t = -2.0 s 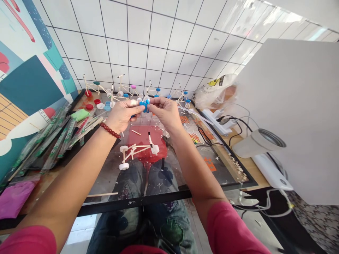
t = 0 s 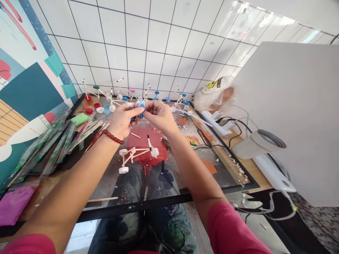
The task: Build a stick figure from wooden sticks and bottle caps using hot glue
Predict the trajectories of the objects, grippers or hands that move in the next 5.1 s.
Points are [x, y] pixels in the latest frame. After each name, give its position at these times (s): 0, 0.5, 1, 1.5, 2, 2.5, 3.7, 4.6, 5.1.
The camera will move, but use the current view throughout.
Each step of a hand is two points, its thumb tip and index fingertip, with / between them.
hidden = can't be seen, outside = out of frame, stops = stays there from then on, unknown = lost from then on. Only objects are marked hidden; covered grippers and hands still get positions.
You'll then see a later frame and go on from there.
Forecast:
small plastic bag of blue clay: [141, 108] [143, 101] [140, 101] [138, 103] [148, 109] [146, 113] [139, 102] [141, 108] [142, 108]
left hand: [146, 110]/[139, 109] [144, 104]/[136, 104] [145, 106]/[139, 106] [139, 107]/[134, 106] [144, 105]/[142, 106] [140, 108]/[142, 111] [141, 102]/[135, 99] [146, 107]/[144, 105] [140, 107]/[143, 105]
right hand: [141, 113]/[144, 110] [137, 108]/[143, 108] [147, 103]/[146, 110] [145, 106]/[143, 109] [150, 105]/[149, 106] [146, 107]/[146, 107] [144, 112]/[144, 106] [147, 105]/[145, 110] [146, 105]/[144, 110]

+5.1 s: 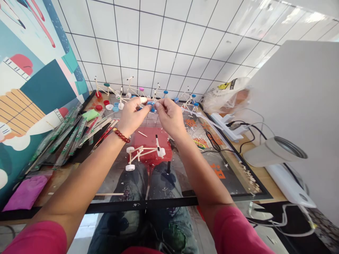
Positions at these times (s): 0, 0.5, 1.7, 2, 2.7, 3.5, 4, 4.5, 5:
left hand: [150, 106]/[152, 104] [147, 104]/[148, 106] [152, 99]/[148, 105] [150, 98]/[143, 105] [155, 96]/[147, 105] [153, 106]/[150, 111] [153, 106]/[153, 108] [155, 105]/[152, 106] [154, 100]/[146, 103]
right hand: [156, 104]/[154, 109] [149, 112]/[152, 109] [152, 107]/[157, 110] [151, 111]/[155, 113] [158, 97]/[159, 102] [156, 101]/[160, 104] [157, 103]/[156, 105] [155, 105]/[154, 103] [160, 113]/[148, 106]

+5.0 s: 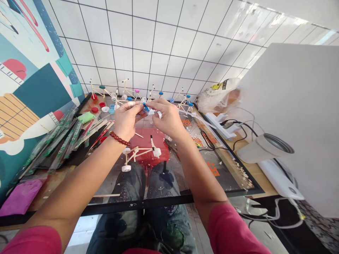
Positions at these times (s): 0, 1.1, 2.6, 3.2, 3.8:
small plastic bag of blue clay: [146, 108] [150, 117] [83, 113] [53, 150] [48, 153]
left hand: [147, 102]/[141, 105] [152, 105]/[145, 108] [86, 100]/[78, 107] [70, 139]/[57, 147] [39, 204]/[29, 213]
right hand: [155, 114]/[142, 108] [152, 106]/[153, 110] [166, 127]/[168, 120] [160, 159]/[160, 157] [171, 168]/[169, 167]

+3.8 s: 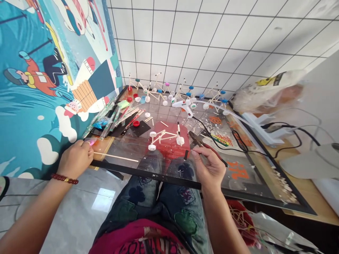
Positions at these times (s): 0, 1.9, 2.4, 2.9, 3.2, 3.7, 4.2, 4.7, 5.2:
small ball of blue clay: hidden hidden hidden hidden [179, 97] [136, 72] [138, 75] stops
wooden stick tricycle with white bottle cap wheels: [165, 137] [165, 137] [165, 137] [165, 137] [165, 137] [165, 136] [165, 136] [168, 121] [168, 111]
left hand: [96, 153]/[92, 156] [221, 166]/[229, 143] [218, 120]/[224, 109] [196, 52]/[204, 42] [186, 86]/[191, 70] [142, 59]/[140, 38] [142, 61]/[141, 37] [142, 59]/[139, 34] [142, 56]/[141, 46]

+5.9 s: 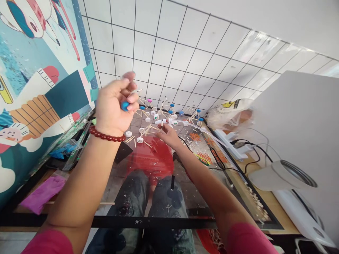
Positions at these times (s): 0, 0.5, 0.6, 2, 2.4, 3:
left hand: [134, 82]/[136, 80] [147, 137]/[146, 123] [148, 136]/[147, 125] [148, 136]/[149, 131] [148, 137]/[149, 130] [148, 138]/[147, 133]
right hand: [154, 133]/[156, 127] [156, 131]/[156, 129] [157, 131]/[156, 129] [159, 132]/[158, 130] [159, 136]/[158, 127] [162, 141]/[161, 133]

